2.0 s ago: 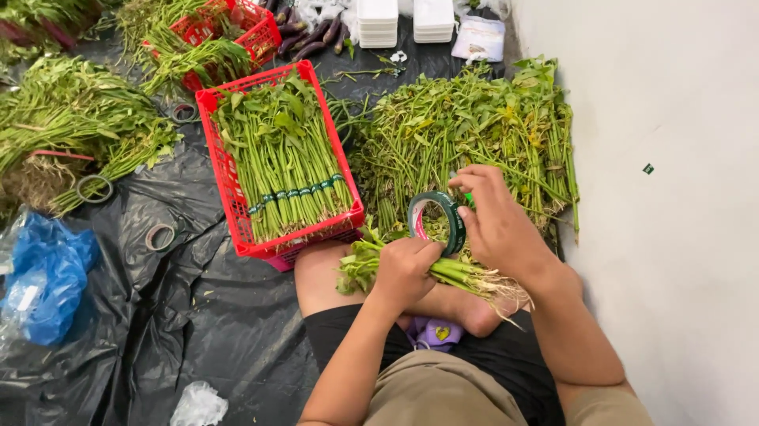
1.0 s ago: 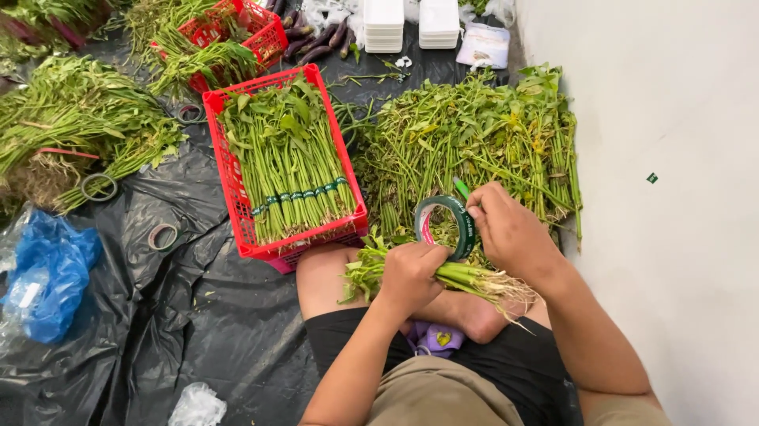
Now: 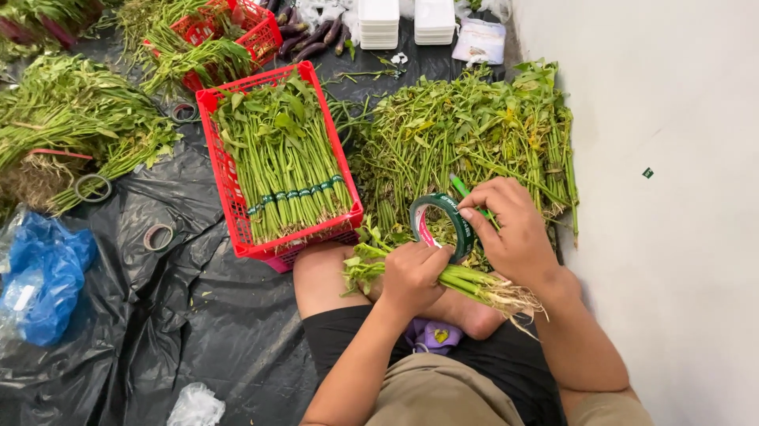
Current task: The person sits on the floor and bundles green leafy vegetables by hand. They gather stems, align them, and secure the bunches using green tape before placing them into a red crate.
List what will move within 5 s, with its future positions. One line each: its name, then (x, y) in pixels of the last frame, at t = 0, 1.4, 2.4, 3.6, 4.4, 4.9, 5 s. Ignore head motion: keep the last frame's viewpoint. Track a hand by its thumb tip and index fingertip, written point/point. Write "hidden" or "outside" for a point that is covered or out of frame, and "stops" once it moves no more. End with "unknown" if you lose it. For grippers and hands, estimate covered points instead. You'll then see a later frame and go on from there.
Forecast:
bunch of leafy green stems with roots: (415, 271) (419, 267) (423, 262) (406, 233) (413, 242) (424, 257) (424, 257)
roll of green printed tape: (441, 227) (449, 223) (449, 218) (414, 297) (405, 297) (410, 292) (418, 299)
left hand: (443, 262)/(453, 251) (447, 263)/(450, 253) (447, 256)/(449, 251) (381, 199)/(390, 215) (404, 221)/(411, 233) (439, 268)/(440, 263) (441, 267)/(442, 265)
right hand: (464, 207)/(459, 208) (472, 206)/(470, 208) (474, 198)/(474, 202) (417, 280)/(421, 278) (408, 276)/(412, 275) (416, 279)/(408, 264) (415, 273)/(413, 266)

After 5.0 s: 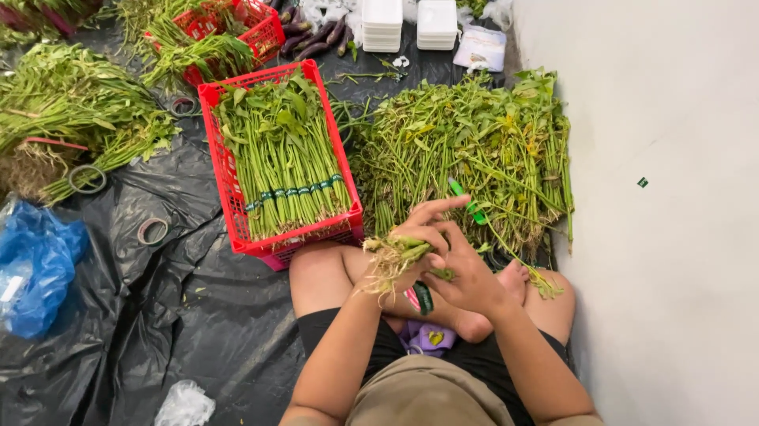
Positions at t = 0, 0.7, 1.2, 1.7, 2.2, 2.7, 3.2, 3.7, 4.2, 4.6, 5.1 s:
bunch of leafy green stems with roots: (427, 254) (430, 244) (433, 239) (444, 230) (464, 205) (476, 212) (479, 209) (497, 200) (494, 202) (491, 213) (482, 218)
roll of green printed tape: (419, 297) (420, 295) (410, 282) (432, 264) (438, 229) (446, 254) (441, 255) (445, 229) (443, 236) (441, 244) (436, 251)
left hand: (446, 264)/(445, 263) (398, 220)/(394, 238) (363, 210)/(363, 221) (358, 191)/(356, 204) (434, 239)/(429, 188) (410, 189)/(413, 189) (421, 187)/(420, 191) (416, 190)/(416, 195) (419, 192)/(418, 199) (419, 207)/(418, 204) (418, 221)/(413, 216)
right hand: (417, 271)/(415, 263) (411, 271)/(413, 274) (417, 266)/(419, 268) (430, 259)/(433, 258) (449, 233)/(453, 232) (447, 236)/(454, 235) (447, 233)/(454, 229) (441, 204)/(447, 201) (442, 199)/(448, 198) (441, 202)/(438, 186) (467, 181)/(454, 178)

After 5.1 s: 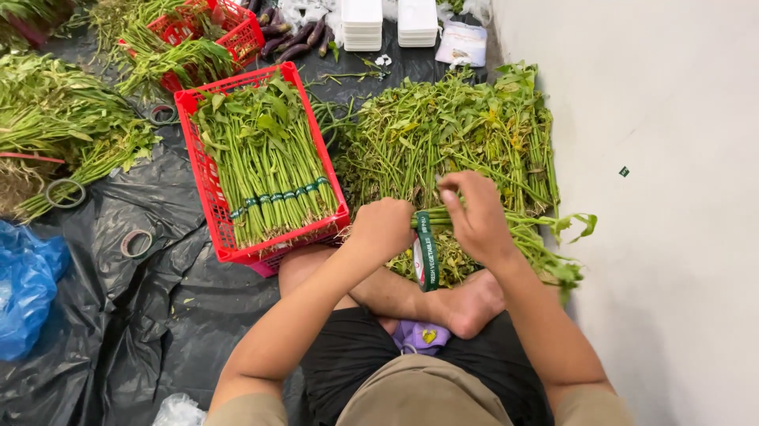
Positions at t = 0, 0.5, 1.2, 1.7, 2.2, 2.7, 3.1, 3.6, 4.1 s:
bunch of leafy green stems with roots: (468, 222) (475, 194) (480, 191) (476, 221) (464, 246) (460, 244) (458, 216) (467, 196) (461, 199)
roll of green printed tape: (425, 258) (425, 240) (417, 230) (412, 257) (415, 273) (410, 229) (396, 201) (398, 171) (391, 176)
left hand: (405, 229)/(400, 224) (401, 212)/(396, 211) (403, 216)/(399, 220) (395, 241)/(395, 240) (405, 259)/(402, 256) (408, 248)/(400, 256) (402, 233)/(397, 233) (402, 211)/(397, 214) (400, 224)/(392, 223)
right hand: (449, 188)/(437, 185) (430, 254)/(422, 237) (420, 239)/(422, 224) (402, 207)/(416, 214) (410, 240)/(406, 223) (403, 220)/(398, 199) (397, 186)/(386, 165) (398, 156)/(385, 136) (386, 166)/(373, 153)

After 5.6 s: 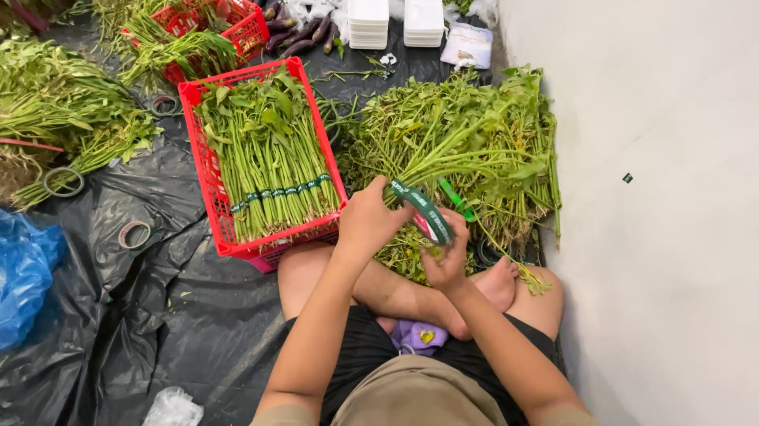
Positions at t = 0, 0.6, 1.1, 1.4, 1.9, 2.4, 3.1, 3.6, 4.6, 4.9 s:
bunch of leafy green stems with roots: (441, 160) (427, 173) (428, 173) (406, 167) (441, 192) (448, 196) (459, 202) (442, 222) (459, 248) (442, 227)
roll of green printed tape: (428, 220) (411, 237) (411, 239) (396, 222) (414, 252) (417, 256) (408, 249) (403, 260) (412, 286) (408, 270)
bright green utility knife: (455, 199) (447, 206) (440, 215) (441, 222) (446, 219) (448, 223) (470, 220) (461, 153) (419, 229) (419, 229)
left hand: (413, 209)/(388, 194) (393, 226)/(375, 216) (393, 222)/(373, 215) (377, 213)/(357, 206) (394, 235)/(381, 220) (399, 237)/(386, 224) (392, 232)/(382, 222) (388, 244)/(379, 230) (403, 265)/(393, 249) (394, 254)/(380, 241)
right hand: (420, 243)/(441, 216) (452, 216)/(461, 216) (446, 225)/(452, 220) (457, 230)/(455, 226) (463, 217)/(449, 212) (466, 217)/(449, 219) (486, 215)/(468, 213) (467, 157)/(462, 141) (416, 256)/(410, 242) (411, 252)/(418, 230)

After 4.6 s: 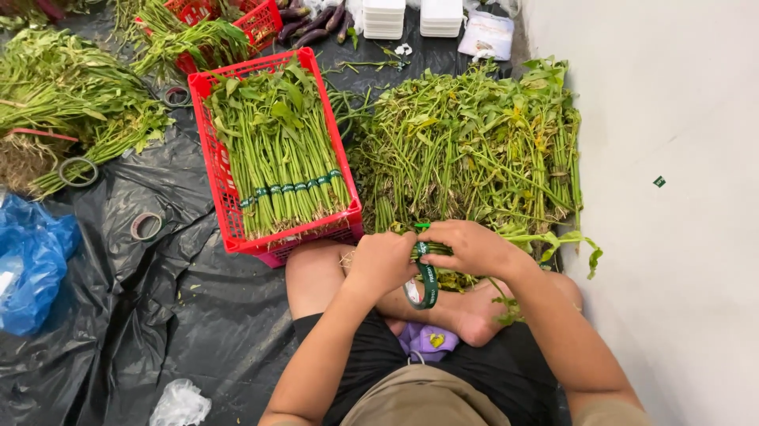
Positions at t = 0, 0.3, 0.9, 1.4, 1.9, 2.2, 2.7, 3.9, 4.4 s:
bunch of leafy green stems with roots: (472, 251) (455, 227) (447, 178) (423, 154) (363, 156) (322, 173) (221, 102) (211, 103) (238, 143)
roll of green printed tape: (421, 285) (418, 270) (434, 234) (439, 226) stops
left hand: (412, 265)/(403, 248) (404, 254)/(390, 240) (411, 230)/(383, 218) (398, 212)/(379, 206) (386, 209)/(382, 203) (364, 197)/(366, 209) (256, 117)/(252, 122) (222, 133)/(209, 114) (249, 178)/(244, 179)
right hand: (427, 259)/(421, 243) (422, 255)/(431, 231) (447, 234)/(451, 224) (412, 248)/(411, 233) (394, 260)/(387, 245) (380, 267)/(379, 254) (354, 254)/(353, 232) (329, 255)/(321, 235) (323, 253)/(315, 236)

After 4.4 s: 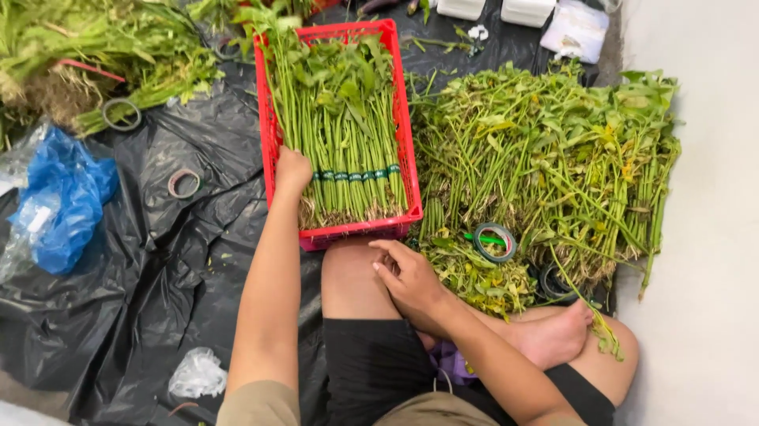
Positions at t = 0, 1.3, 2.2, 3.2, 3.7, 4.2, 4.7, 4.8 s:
left hand: (295, 152)/(289, 152) (305, 179)/(306, 164) (314, 186)/(301, 168) (323, 182)/(301, 162) (324, 187)/(305, 164) (333, 184)/(321, 156) (340, 182)/(325, 155) (340, 181)/(324, 154)
right hand: (375, 263)/(369, 243) (336, 206)/(334, 191) (332, 203)/(326, 191) (336, 198)/(332, 180) (335, 201)/(334, 185) (339, 196)/(340, 172) (343, 190)/(346, 175) (339, 187)/(346, 174)

